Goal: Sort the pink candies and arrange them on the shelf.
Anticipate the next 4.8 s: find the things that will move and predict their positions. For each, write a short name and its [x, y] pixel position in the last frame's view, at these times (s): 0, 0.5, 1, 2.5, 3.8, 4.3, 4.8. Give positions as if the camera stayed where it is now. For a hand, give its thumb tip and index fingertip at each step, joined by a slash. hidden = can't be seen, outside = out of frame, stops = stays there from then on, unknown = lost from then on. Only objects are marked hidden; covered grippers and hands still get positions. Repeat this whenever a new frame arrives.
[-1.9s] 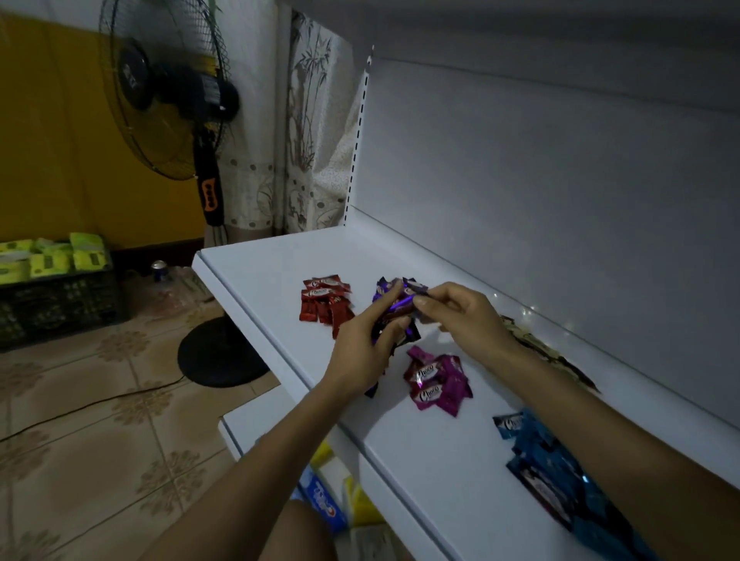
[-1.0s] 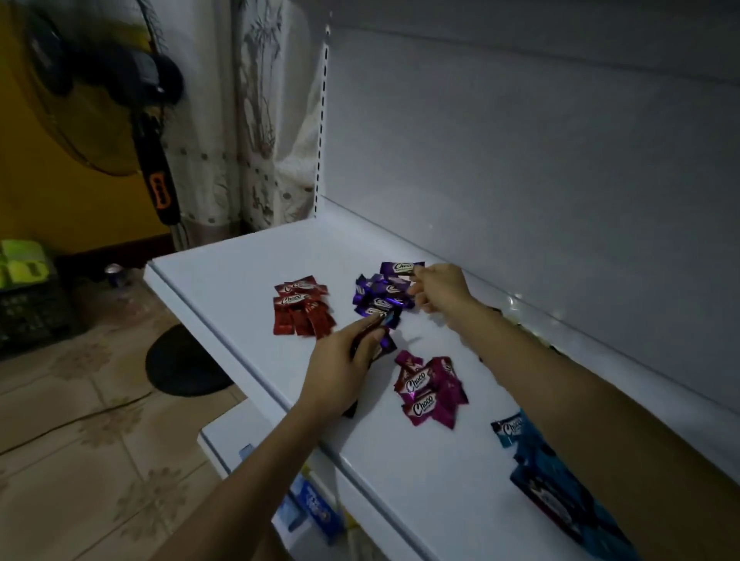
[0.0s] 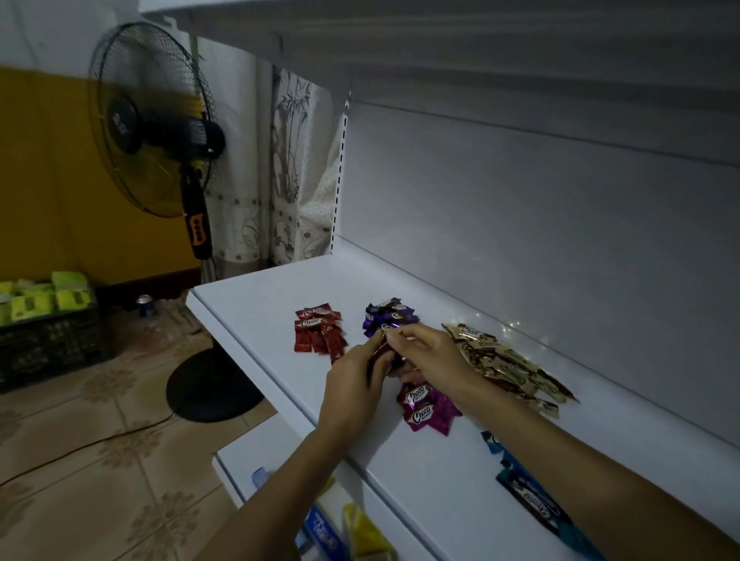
handful of mixed candies: [382, 359] [399, 358] [430, 380] [608, 509] [346, 415] [278, 374] [313, 350]
blue candy: hidden [413, 344] [448, 347] hidden hidden hidden hidden
red candy: hidden hidden hidden [643, 485] [401, 365] [313, 312] hidden
purple candy: hidden hidden hidden [624, 502] [353, 396] [284, 352] [317, 320]
left hand: [390, 349]/[395, 324] [419, 348]/[418, 339] [419, 359]/[434, 357] [638, 508]/[623, 487] [359, 391]/[345, 379] [285, 347]/[281, 347] [304, 320]/[308, 321]
right hand: [388, 334]/[381, 336] [427, 347]/[420, 337] [459, 358]/[459, 336] [676, 507]/[658, 496] [416, 367]/[416, 362] [328, 306]/[322, 307] [313, 328]/[314, 339]

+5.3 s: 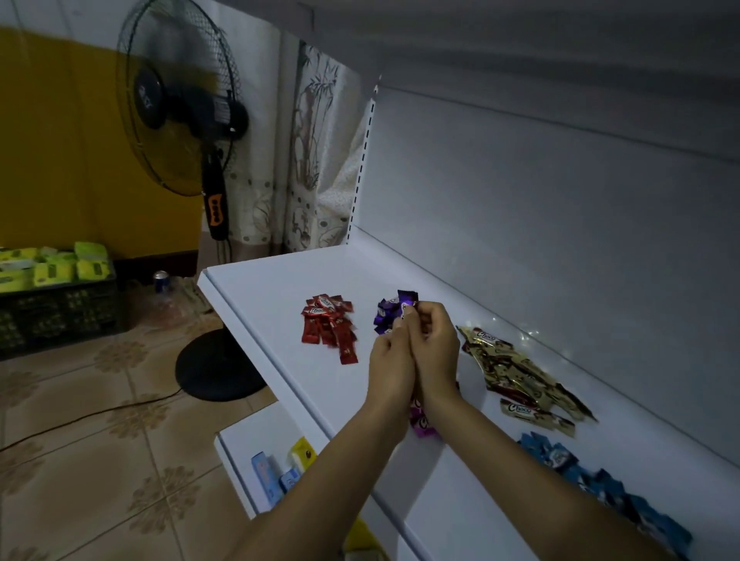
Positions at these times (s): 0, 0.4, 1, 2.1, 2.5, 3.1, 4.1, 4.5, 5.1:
handful of mixed candies: [353, 348] [379, 352] [362, 352] hidden hidden hidden hidden hidden hidden
purple candy: [407, 303] [372, 296] [413, 308] hidden hidden hidden hidden hidden hidden
purple candy: hidden hidden [368, 337] [413, 300] hidden hidden hidden hidden hidden
pink candy: hidden hidden [365, 373] [367, 349] [404, 361] [448, 406] hidden hidden hidden
left hand: [397, 319]/[428, 329] [380, 324]/[394, 319] [372, 334]/[372, 338] [360, 336]/[368, 315] [397, 343]/[420, 345] [450, 466]/[431, 364] outside outside outside
right hand: [407, 308]/[405, 308] [375, 291]/[373, 297] [425, 290]/[418, 300] [420, 296]/[416, 298] [406, 368]/[399, 348] [434, 410]/[428, 391] outside outside outside

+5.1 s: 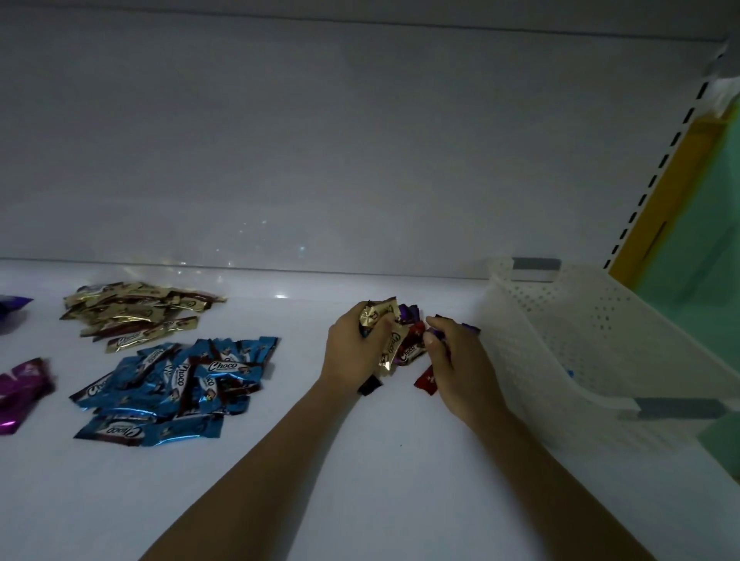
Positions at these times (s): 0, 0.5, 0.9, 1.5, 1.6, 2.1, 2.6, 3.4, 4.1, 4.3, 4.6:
bunch of gold, blue and pink candies: [391, 335] [391, 327] [362, 325] [302, 326] [248, 326] outside outside outside outside outside outside
purple candy: hidden hidden [389, 325] [333, 323] [279, 325] outside outside hidden hidden hidden hidden
gold candy: [378, 312] [377, 299] [336, 297] [286, 287] [222, 284] outside outside outside [76, 263] [147, 269] [141, 293]
left hand: [388, 315]/[394, 314] [388, 300]/[400, 305] [349, 300]/[360, 304] [294, 286]/[310, 289] [234, 280]/[250, 288] outside outside outside outside outside outside
right hand: [430, 335]/[426, 320] [398, 345]/[405, 328] [361, 404]/[368, 366] [324, 329]/[312, 331] [271, 330]/[257, 333] outside outside outside [84, 258]/[79, 258] [160, 271]/[158, 268] [151, 285]/[157, 292]

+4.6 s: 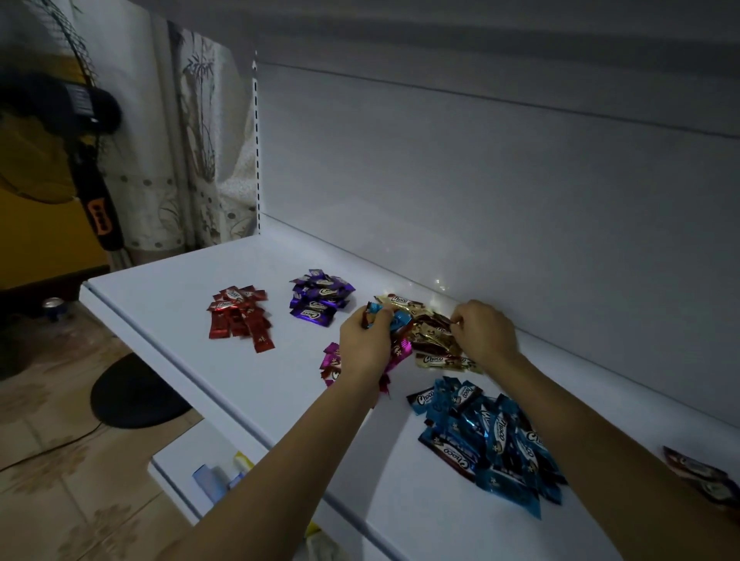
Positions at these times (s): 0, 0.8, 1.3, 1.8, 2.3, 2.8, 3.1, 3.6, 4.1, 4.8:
bunch of gold, blue and pink candies: [390, 330] [435, 330] [421, 347] [400, 335] [397, 325] [398, 329] [407, 334] [414, 350] [415, 355] [397, 416]
gold candy: hidden hidden hidden hidden [411, 361] [424, 362] [456, 353] [431, 308] hidden hidden
left hand: [387, 303]/[389, 309] [424, 317]/[435, 316] [410, 327]/[432, 331] [400, 325]/[399, 312] [396, 320]/[392, 304] [398, 327]/[393, 306] [400, 328]/[408, 309] [403, 338]/[409, 321] [398, 338]/[410, 327] [365, 371]/[396, 376]
right hand: [458, 320]/[456, 326] [436, 332]/[440, 334] [433, 323]/[430, 326] [423, 349]/[431, 364] [419, 355]/[419, 368] [426, 362]/[426, 359] [455, 351]/[447, 341] [434, 293]/[439, 299] [423, 353]/[418, 348] [412, 386]/[413, 387]

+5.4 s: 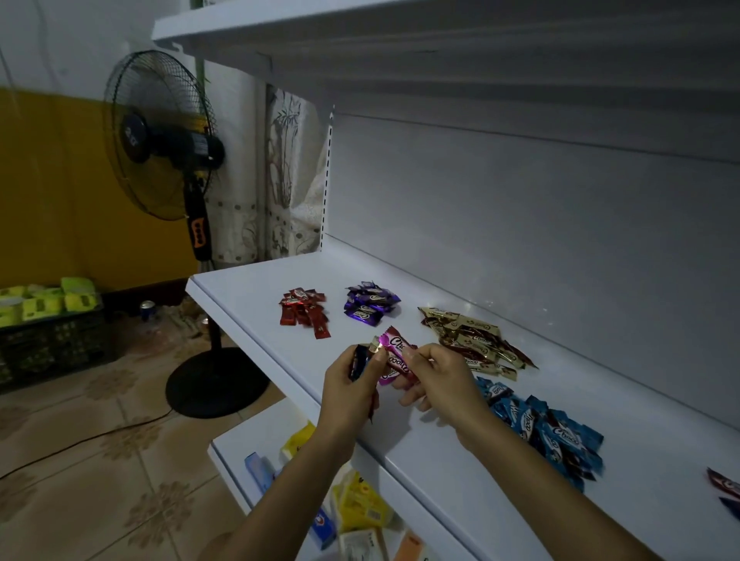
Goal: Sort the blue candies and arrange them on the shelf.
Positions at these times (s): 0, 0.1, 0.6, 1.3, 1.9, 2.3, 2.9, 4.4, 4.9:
bunch of gold, blue and pink candies: [364, 363] [361, 366] [361, 369] [351, 369] [422, 349] [441, 353] [452, 359] [539, 433] [411, 388]
pink candy: [395, 352] [391, 354] [391, 367] [390, 387] [380, 386] [380, 386] [380, 386] [380, 386] hidden
gold candy: hidden hidden hidden hidden [474, 336] [492, 333] hidden hidden hidden
blue candy: hidden hidden hidden hidden [426, 339] [444, 346] [459, 347] hidden hidden
pink candy: hidden hidden hidden hidden hidden hidden hidden [594, 436] [494, 383]
left hand: [383, 346]/[388, 356] [377, 349]/[385, 359] [365, 355]/[375, 363] [358, 353]/[367, 361] [429, 337]/[432, 326] [445, 356]/[446, 330] [467, 354]/[471, 351] [562, 433]/[566, 404] [418, 375]/[425, 368]
right hand: [403, 345]/[402, 365] [397, 357]/[400, 365] [388, 389]/[402, 381] [405, 376]/[407, 381] [484, 344]/[482, 341] [503, 339]/[500, 340] [476, 371]/[474, 359] [605, 427]/[605, 445] [485, 382]/[490, 383]

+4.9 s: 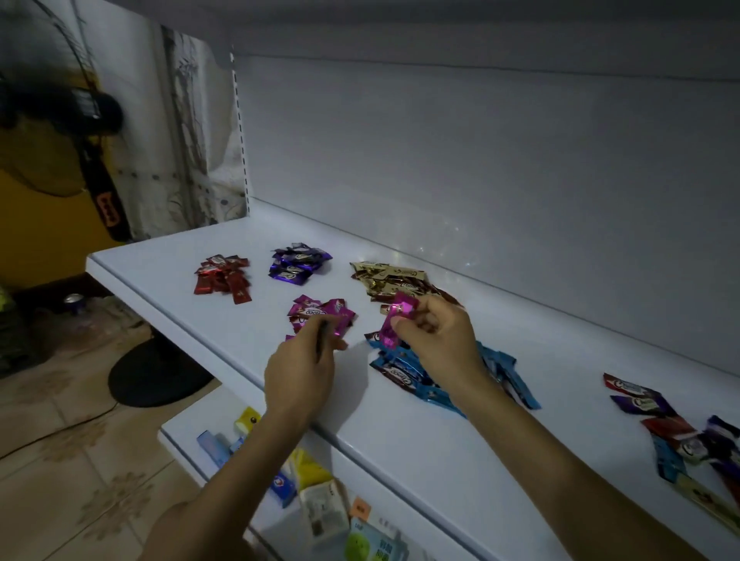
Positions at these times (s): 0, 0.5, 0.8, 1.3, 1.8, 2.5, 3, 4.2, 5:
pink candy: [398, 318] [314, 303] [308, 307] [310, 309] [312, 310] [312, 310] hidden hidden hidden
blue candy: hidden hidden [285, 309] [335, 325] [485, 375] hidden hidden hidden hidden
bunch of red and purple candies: [684, 436] [684, 436] [684, 436] [684, 436] [684, 436] [684, 436] [647, 433] [646, 475] [584, 379]
left hand: [329, 323]/[338, 315] [299, 319]/[304, 299] [295, 315]/[270, 275] [357, 330]/[328, 283] [497, 420]/[474, 327] [508, 369]/[495, 317] [724, 546]/[704, 399] [737, 529]/outside [632, 372]/[638, 374]
right hand: [392, 319]/[395, 320] [315, 296]/[316, 288] [315, 294]/[311, 294] [343, 317]/[341, 316] [487, 372]/[491, 361] [512, 355]/[499, 327] [706, 426]/[696, 398] outside [633, 454]/[665, 434]

